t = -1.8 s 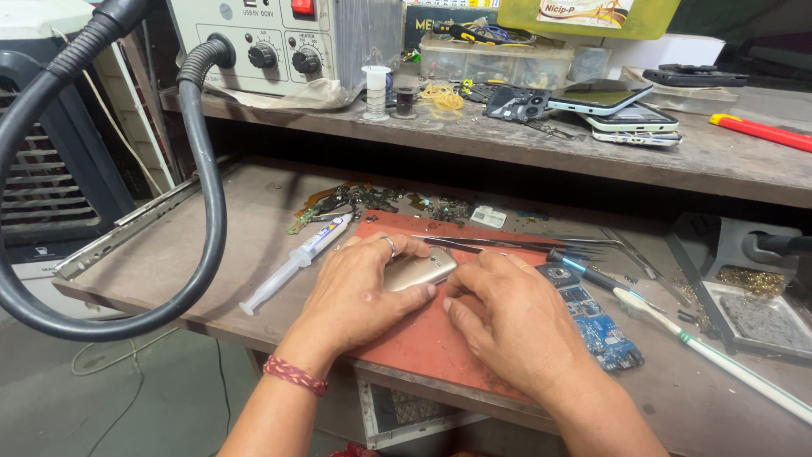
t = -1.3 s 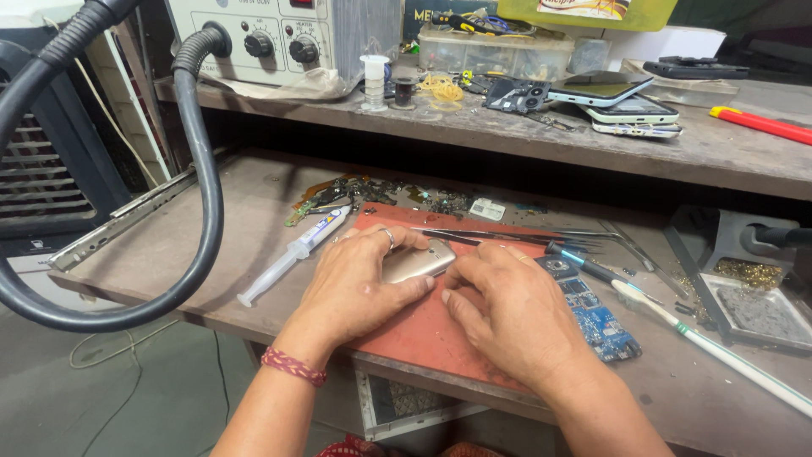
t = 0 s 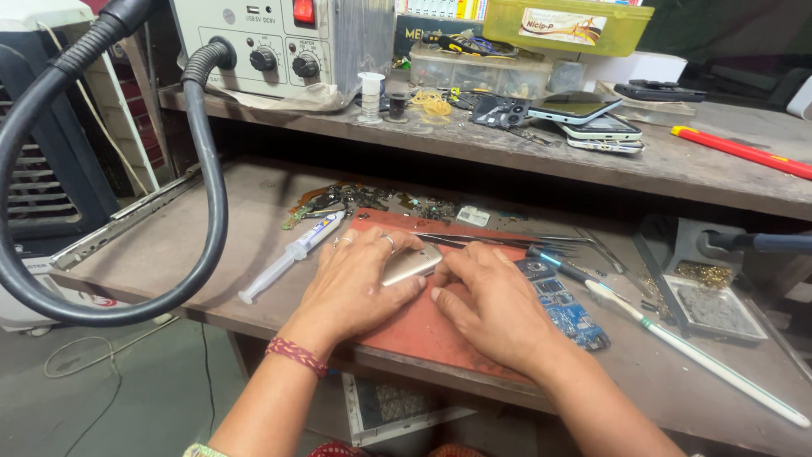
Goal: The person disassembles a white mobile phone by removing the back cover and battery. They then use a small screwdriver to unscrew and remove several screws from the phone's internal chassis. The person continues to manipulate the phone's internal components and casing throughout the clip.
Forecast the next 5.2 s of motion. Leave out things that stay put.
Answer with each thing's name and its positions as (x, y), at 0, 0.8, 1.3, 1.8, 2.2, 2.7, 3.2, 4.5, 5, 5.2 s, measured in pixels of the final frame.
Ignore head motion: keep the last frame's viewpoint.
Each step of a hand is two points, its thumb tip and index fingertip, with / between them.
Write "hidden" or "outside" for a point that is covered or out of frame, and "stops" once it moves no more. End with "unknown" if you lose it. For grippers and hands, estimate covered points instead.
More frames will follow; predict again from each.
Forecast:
left hand: (418, 287)/(417, 251) (416, 289)/(417, 252) (371, 198)/(385, 179) (282, 212)/(331, 196) (276, 212)/(335, 199) (399, 230)/(420, 211) (443, 292)/(443, 245) (423, 292)/(416, 240) (416, 283)/(391, 210) (401, 271)/(380, 208)
right hand: (441, 299)/(445, 285) (482, 245)/(460, 258) (535, 223)/(489, 232) (539, 233)/(507, 228) (568, 228)/(518, 213) (562, 229)/(514, 215) (471, 291)/(454, 247) (452, 299)/(429, 256) (449, 291)/(434, 246) (443, 294)/(434, 253)

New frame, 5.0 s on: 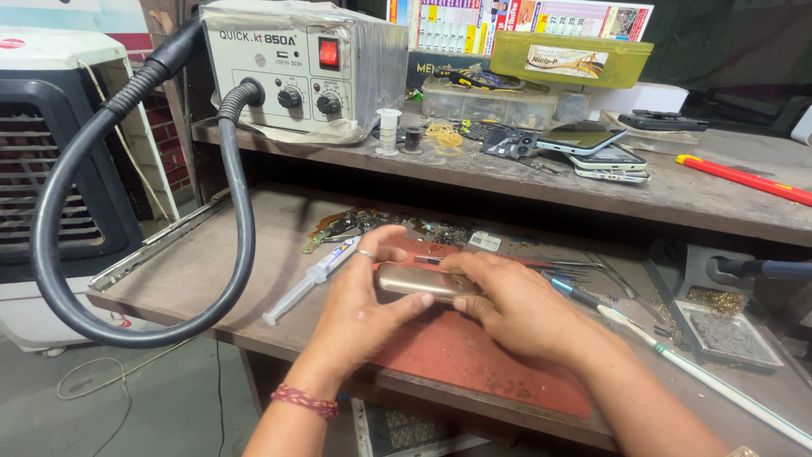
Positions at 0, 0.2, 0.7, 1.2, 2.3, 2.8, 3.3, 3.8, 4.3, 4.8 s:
white mobile phone body: (426, 286) (422, 284) (405, 268) (408, 271) (395, 275) (376, 265) stops
gold phone back cover: (426, 281) (423, 280) (408, 267) (411, 270) (433, 253) (475, 264) (446, 278) (411, 295) (400, 315) (400, 315)
black phone battery: hidden hidden hidden hidden (394, 263) (372, 254) (391, 258) stops
left hand: (427, 302)/(403, 231) (413, 290)/(392, 229) (410, 256)/(405, 222) (429, 299)/(399, 227) (389, 284)/(375, 226) (364, 264)/(364, 229) (373, 259)/(376, 233) stops
right hand: (458, 309)/(444, 266) (453, 312)/(443, 272) (438, 307)/(427, 283) (444, 312)/(416, 279) (480, 273)/(451, 259) (501, 245)/(485, 240) (478, 267)/(479, 250) (449, 278)/(432, 252) (433, 276)/(421, 264) (418, 306)/(410, 285)

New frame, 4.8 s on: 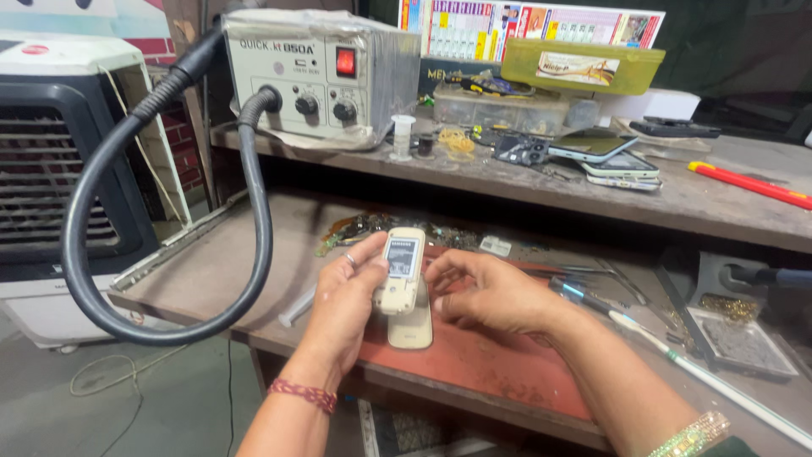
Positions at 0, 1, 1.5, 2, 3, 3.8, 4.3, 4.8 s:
white mobile phone body: (401, 270) (418, 287) (473, 296) (475, 301) (450, 284) (451, 288) (442, 285) (439, 288)
gold phone back cover: (410, 324) (401, 294) (398, 282) (394, 281) hidden hidden hidden hidden
black phone battery: (402, 258) (423, 275) (475, 282) (479, 287) (455, 272) (460, 274) (450, 282) (460, 283)
left hand: (383, 262)/(389, 237) (411, 269)/(417, 245) (414, 304)/(394, 263) (395, 308)/(398, 257) (436, 286)/(445, 263) (438, 296)/(454, 270) (434, 307)/(451, 273) (429, 309)/(442, 286)
right hand: (432, 309)/(424, 288) (452, 263)/(446, 235) (495, 258)/(476, 250) (502, 264)/(483, 255) (473, 281)/(469, 244) (456, 307)/(469, 251) (449, 315)/(456, 231) (456, 309)/(456, 272)

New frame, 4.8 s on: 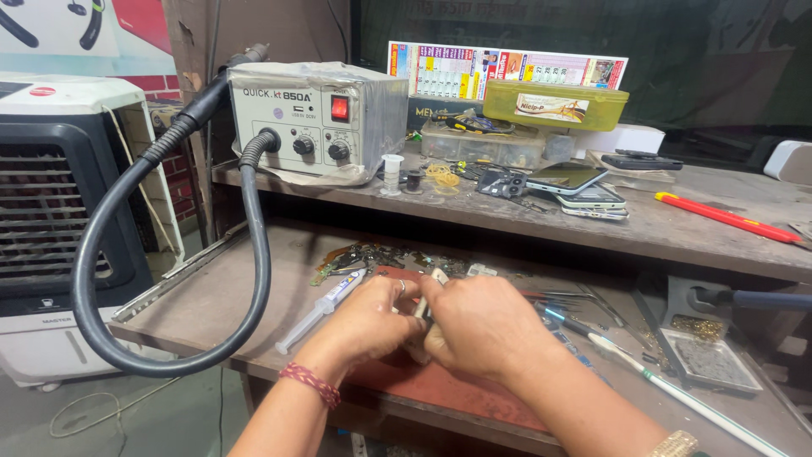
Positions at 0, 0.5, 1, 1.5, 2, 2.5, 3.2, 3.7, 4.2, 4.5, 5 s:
white mobile phone body: (426, 310) (421, 317) (423, 325) (424, 333) stops
gold phone back cover: hidden hidden (403, 300) (401, 312) (403, 305) (388, 319) (384, 332) stops
black phone battery: (447, 306) (457, 307) (467, 307) (470, 317) (475, 318) (474, 315) (471, 312) (471, 316) (485, 318) stops
left hand: (417, 330)/(430, 308) (412, 328)/(426, 302) (405, 327)/(406, 301) (387, 308)/(401, 292) (400, 323)/(415, 288) (365, 307)/(390, 282) (382, 293)/(401, 278) (403, 290)/(408, 278) (424, 271)/(435, 272) (445, 287)/(453, 276) (461, 290)/(460, 282)
right hand: (442, 329)/(442, 295) (451, 313)/(428, 290) (484, 312)/(473, 304) (488, 318)/(474, 310) (482, 330)/(469, 307) (484, 319)/(467, 296) (495, 314)/(475, 288) (476, 330)/(475, 301) (522, 291)/(516, 289) (548, 305)/(540, 302) (566, 330)/(562, 315)

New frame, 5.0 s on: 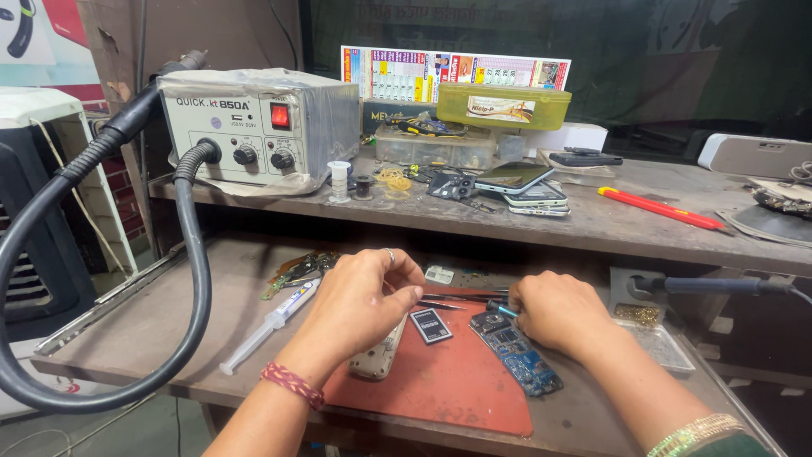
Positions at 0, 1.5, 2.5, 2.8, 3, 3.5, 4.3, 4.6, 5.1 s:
white mobile phone body: (379, 348) (379, 348) (376, 318) (384, 327) (387, 329) (392, 329) stops
small blue and black screwdriver: (513, 314) (438, 236) (441, 272) (446, 273) (448, 267) (437, 275) (438, 284) stops
left hand: (415, 294)/(414, 286) (373, 306)/(361, 310) (367, 339)/(349, 326) (361, 338)/(363, 321) (365, 348)/(376, 307) (370, 347)/(379, 308) (357, 332)/(378, 310) stops
right hand: (524, 325)/(520, 311) (439, 242)/(434, 232) (435, 289)/(436, 279) (442, 294)/(443, 281) (447, 283)/(444, 272) (436, 291)/(432, 277) (434, 303)/(429, 285) (437, 304)/(428, 287) (436, 306)/(428, 292)

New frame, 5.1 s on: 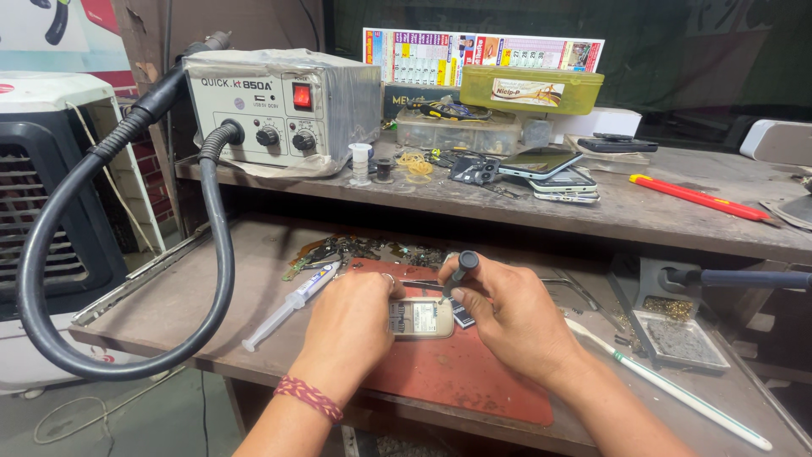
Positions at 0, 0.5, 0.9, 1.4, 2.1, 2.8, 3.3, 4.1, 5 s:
right hand: (455, 293)/(447, 278) (457, 293)/(451, 280) (453, 294)/(445, 279) (443, 300)/(453, 286) (433, 290)/(446, 266) (427, 293)/(450, 285) (442, 294)/(434, 275) (448, 291)/(443, 274) (447, 300)/(438, 284)

